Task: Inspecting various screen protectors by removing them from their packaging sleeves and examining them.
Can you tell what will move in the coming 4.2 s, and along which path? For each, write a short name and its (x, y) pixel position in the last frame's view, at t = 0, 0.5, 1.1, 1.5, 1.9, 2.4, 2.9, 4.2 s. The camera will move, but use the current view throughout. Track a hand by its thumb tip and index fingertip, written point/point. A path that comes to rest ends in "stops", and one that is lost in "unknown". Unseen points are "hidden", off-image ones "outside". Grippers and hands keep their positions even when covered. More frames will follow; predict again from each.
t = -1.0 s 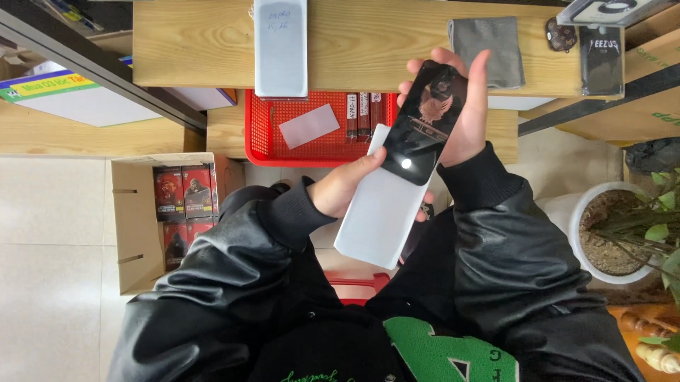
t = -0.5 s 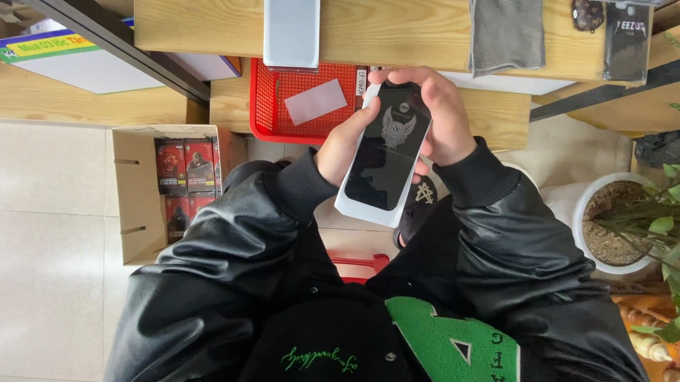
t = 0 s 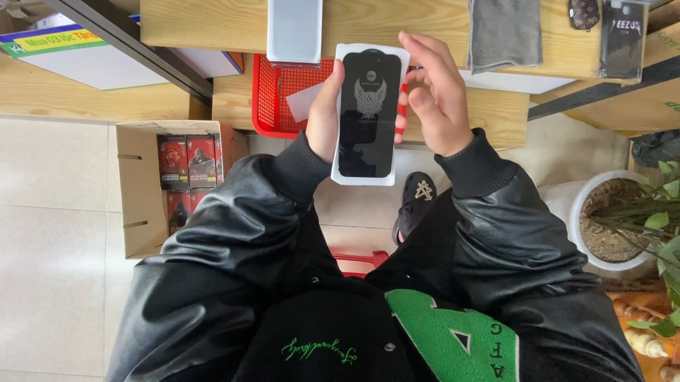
black screen protector with eagle logo: (370, 115) (368, 113) (354, 102) (333, 85) (339, 90) (358, 110) (373, 134) (364, 119)
white packaging sleeve: (368, 117) (366, 115) (353, 104) (332, 87) (338, 92) (358, 111) (369, 133) (363, 122)
left hand: (337, 61)/(405, 78) (340, 58)/(401, 94) (320, 49)/(378, 57) (288, 33)/(351, 43) (299, 36)/(363, 51) (326, 49)/(389, 63) (363, 82)/(408, 101) (339, 68)/(390, 69)
right hand: (414, 89)/(403, 40) (406, 103)/(390, 51) (372, 150)/(347, 100) (354, 198)/(320, 152) (357, 197)/(320, 160) (364, 174)/(336, 143) (416, 117)/(393, 59) (376, 161)/(340, 117)

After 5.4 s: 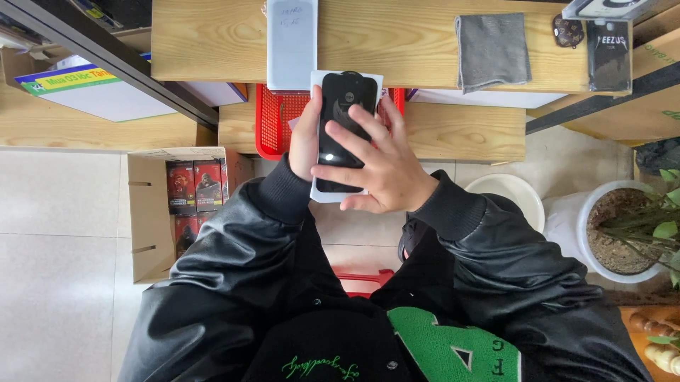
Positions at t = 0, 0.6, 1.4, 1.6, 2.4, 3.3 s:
black screen protector with eagle logo: (344, 133) (364, 155) (357, 144) (356, 139) (324, 115) (307, 103)
white packaging sleeve: (343, 136) (360, 155) (354, 146) (352, 141) (321, 117) (301, 108)
left hand: (315, 86)/(372, 99) (353, 112)/(388, 126) (331, 102)/(383, 109) (327, 99)/(380, 101) (287, 79)/(342, 74) (255, 73)/(280, 45)
right hand: (341, 208)/(312, 170) (381, 164)/(356, 111) (391, 135)/(384, 77) (390, 129)/(385, 73) (375, 176)/(352, 119) (358, 211)/(326, 165)

